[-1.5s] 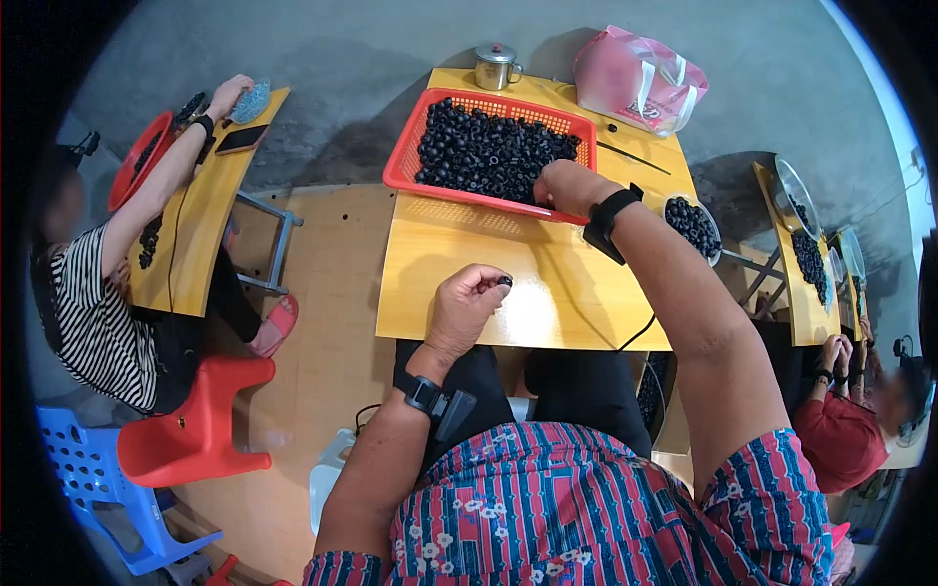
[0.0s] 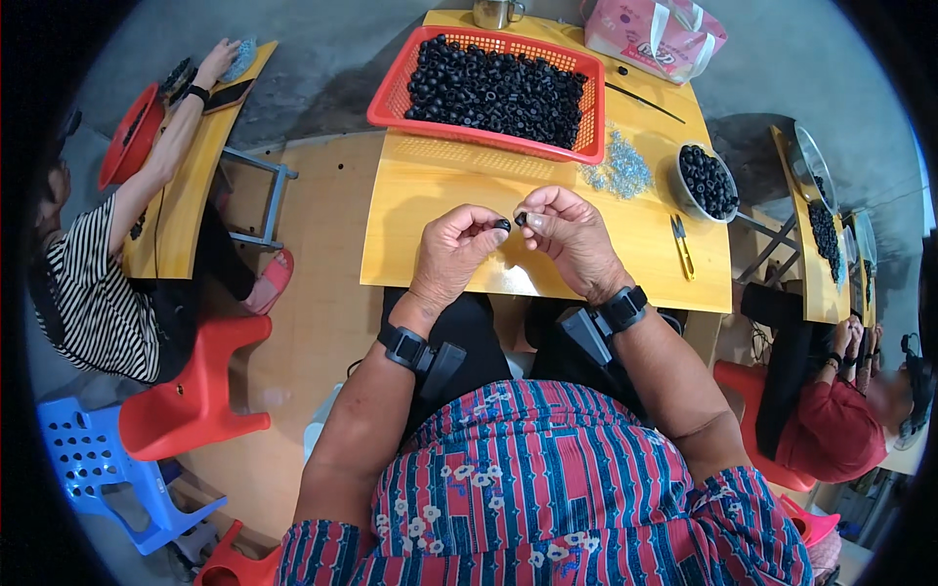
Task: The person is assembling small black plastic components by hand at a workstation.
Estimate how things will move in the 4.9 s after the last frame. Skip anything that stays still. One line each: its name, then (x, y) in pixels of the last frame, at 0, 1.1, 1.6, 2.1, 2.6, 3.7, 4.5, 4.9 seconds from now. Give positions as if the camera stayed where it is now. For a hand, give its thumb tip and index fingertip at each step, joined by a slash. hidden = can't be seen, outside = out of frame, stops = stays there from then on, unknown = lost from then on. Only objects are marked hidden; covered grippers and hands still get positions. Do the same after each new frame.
right hand: (531, 216)/(528, 202) (517, 232)/(510, 219) (518, 227)/(509, 221) (532, 220)/(532, 212) (530, 222)/(530, 209) (525, 226)/(522, 214) (521, 227)/(514, 213) (523, 225)/(514, 214)

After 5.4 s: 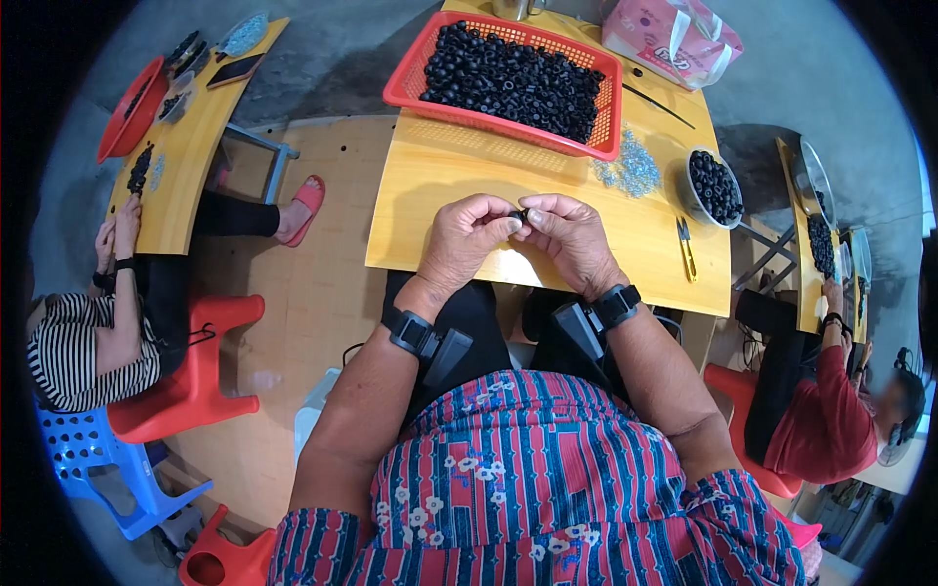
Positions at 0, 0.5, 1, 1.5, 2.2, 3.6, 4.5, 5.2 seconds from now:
right hand: (533, 213)/(522, 203) (533, 213)/(519, 207) (534, 213)/(518, 207) (533, 212)/(516, 227) (530, 213)/(523, 229) (514, 221)/(499, 224) (518, 225)/(508, 222) (532, 202)/(521, 219)

